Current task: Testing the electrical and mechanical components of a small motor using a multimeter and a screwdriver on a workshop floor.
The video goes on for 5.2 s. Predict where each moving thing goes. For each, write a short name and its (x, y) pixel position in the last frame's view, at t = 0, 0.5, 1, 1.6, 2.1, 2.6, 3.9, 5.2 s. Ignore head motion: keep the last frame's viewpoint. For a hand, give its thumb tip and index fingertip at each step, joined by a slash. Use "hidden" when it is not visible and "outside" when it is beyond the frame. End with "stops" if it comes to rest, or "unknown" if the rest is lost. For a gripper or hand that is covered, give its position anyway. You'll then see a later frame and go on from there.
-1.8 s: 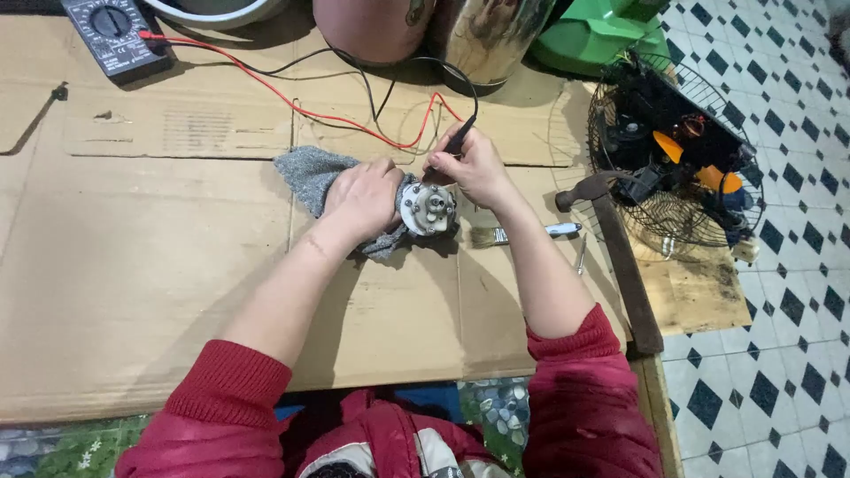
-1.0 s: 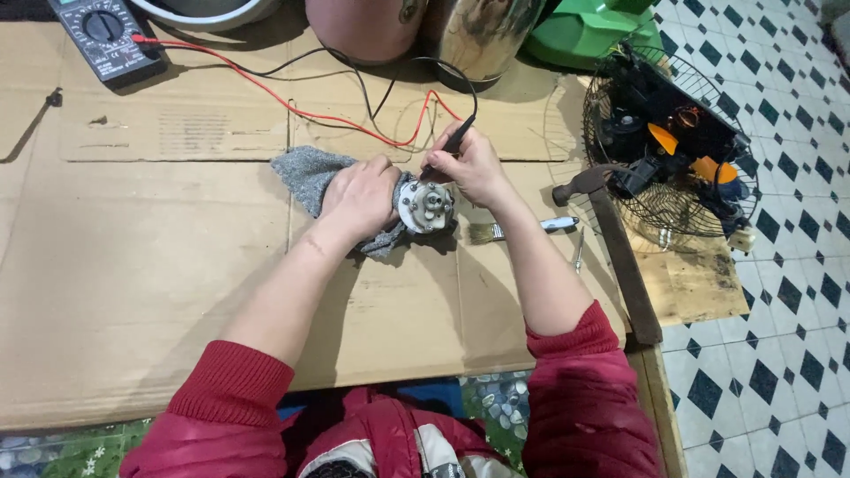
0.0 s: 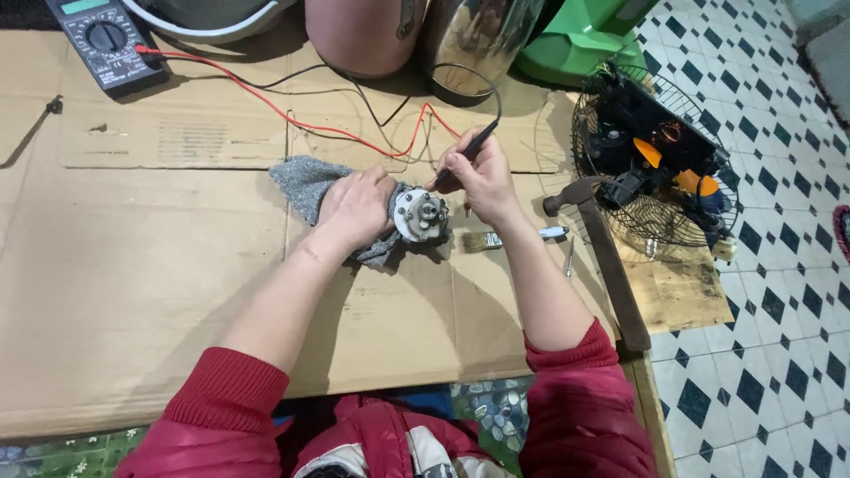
black multimeter probe: (467, 153) (464, 154) (461, 151) (491, 180) (479, 181) (478, 179) (488, 210) (472, 212)
right hand: (443, 154)/(455, 146) (442, 156)/(453, 147) (440, 156)/(450, 147) (468, 183)/(480, 171) (458, 184)/(469, 172) (459, 182)/(470, 173) (456, 211)/(473, 203) (444, 216)/(457, 209)

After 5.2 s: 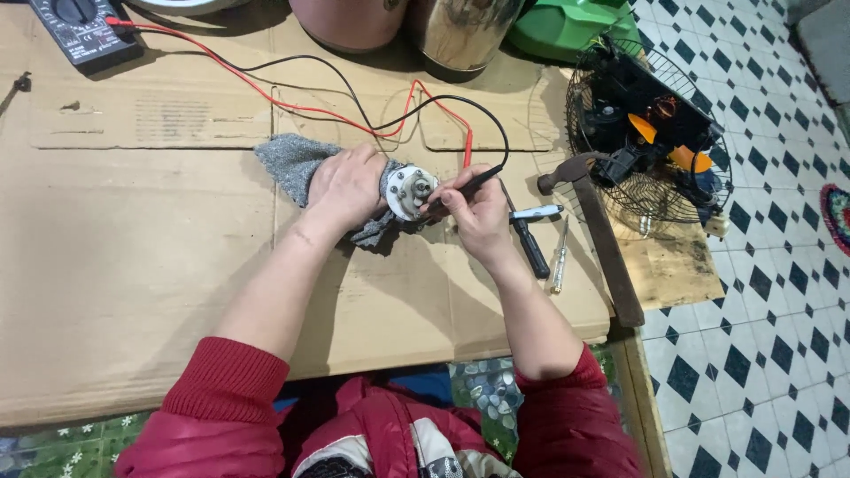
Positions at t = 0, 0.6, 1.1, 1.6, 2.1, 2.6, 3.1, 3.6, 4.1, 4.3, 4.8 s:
black multimeter probe: (467, 187) (468, 192) (468, 163) (424, 144) (425, 132) (423, 128) (380, 110) (372, 111) (380, 104) (378, 105) (371, 103)
right hand: (439, 192)/(453, 184) (440, 192)/(453, 182) (440, 170)/(457, 163) (423, 161)/(434, 157) (420, 153)/(434, 146) (416, 149)/(427, 138) (389, 153)/(391, 135) (389, 151)/(390, 131) (392, 126)/(399, 113) (391, 131)/(396, 115) (386, 134)/(389, 116)

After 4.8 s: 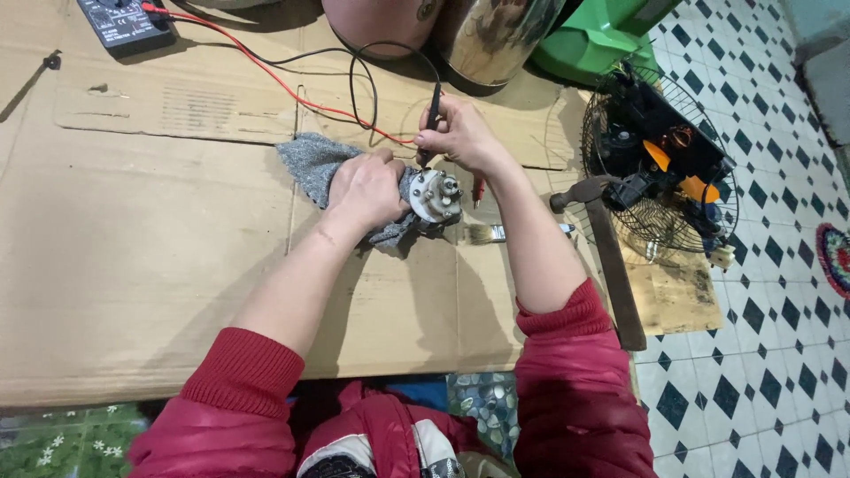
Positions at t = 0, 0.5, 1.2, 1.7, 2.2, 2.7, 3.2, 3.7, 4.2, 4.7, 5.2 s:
black multimeter probe: (430, 121) (432, 124) (503, 99) (471, 116) (471, 116) (471, 116) (471, 116) (471, 116) (471, 116) hidden hidden
red multimeter probe: (478, 186) (478, 186) (478, 186) (482, 176) (444, 144) (445, 152) (431, 149) (427, 145) (424, 144) (440, 133) (437, 129)
right hand: (410, 143)/(414, 125) (409, 144)/(417, 129) (506, 101)/(518, 84) (473, 170)/(484, 174) (422, 164)/(431, 137) (417, 164)/(428, 142) (407, 166)/(419, 144) (409, 165)/(418, 142) (409, 166)/(415, 143) (416, 148)/(426, 128) (419, 145)/(426, 125)

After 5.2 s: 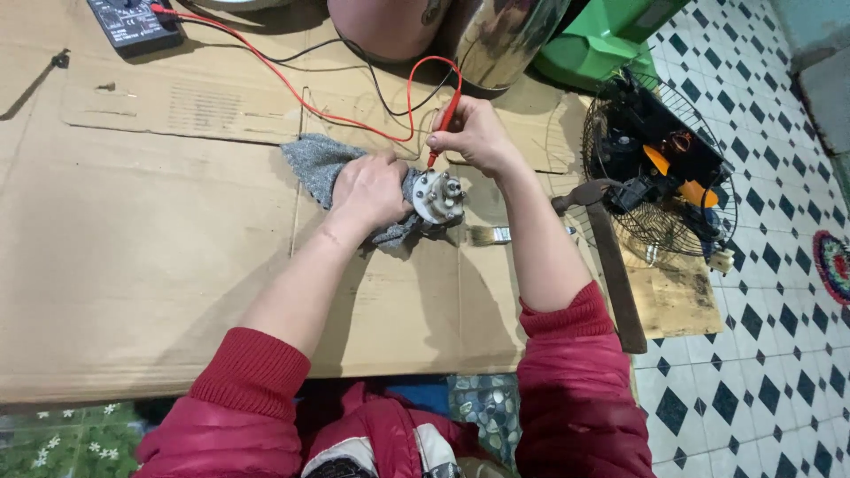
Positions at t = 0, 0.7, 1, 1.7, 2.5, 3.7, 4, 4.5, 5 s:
red multimeter probe: (444, 127) (438, 129) (439, 129) (441, 130) (443, 131) (461, 135) (458, 140) stops
right hand: (423, 147)/(430, 127) (417, 152)/(425, 130) (418, 150)/(424, 130) (420, 149)/(427, 130) (422, 147)/(430, 132) (432, 157)/(443, 140) (430, 162)/(440, 143) stops

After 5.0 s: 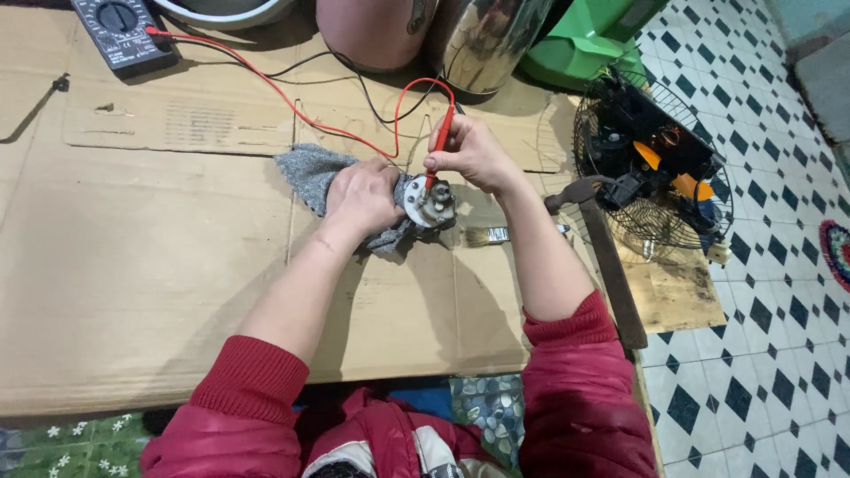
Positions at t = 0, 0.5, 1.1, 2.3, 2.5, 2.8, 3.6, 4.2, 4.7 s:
red multimeter probe: (440, 146) (439, 146) (438, 146) (437, 145) (437, 145) (457, 128) (463, 131) stops
right hand: (419, 168)/(427, 147) (417, 168)/(425, 148) (417, 169)/(425, 150) (418, 169)/(424, 148) (416, 173)/(423, 148) (431, 142)/(443, 124) (440, 146)/(454, 129) stops

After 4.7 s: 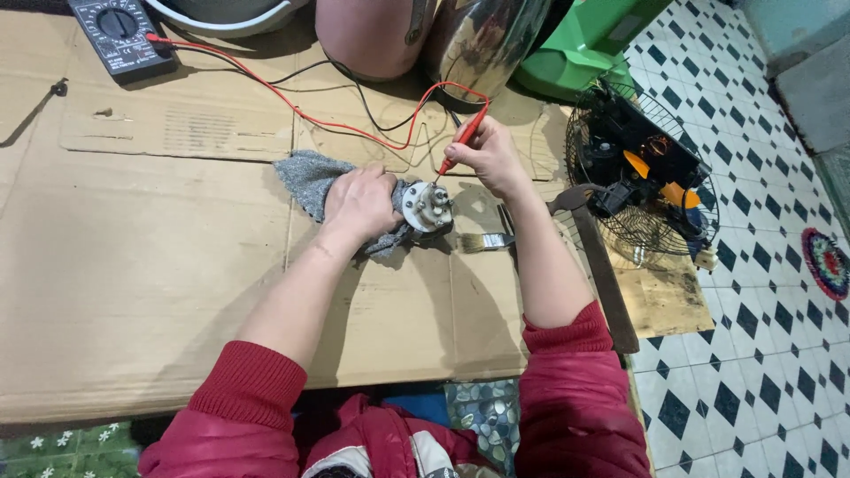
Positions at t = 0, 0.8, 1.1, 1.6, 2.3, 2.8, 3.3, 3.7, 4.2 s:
red multimeter probe: (462, 139) (463, 140) (462, 140) (464, 142) (486, 161) stops
right hand: (439, 152)/(453, 139) (440, 151)/(454, 138) (439, 151)/(452, 139) (441, 154)/(455, 140) (465, 174)/(476, 160) stops

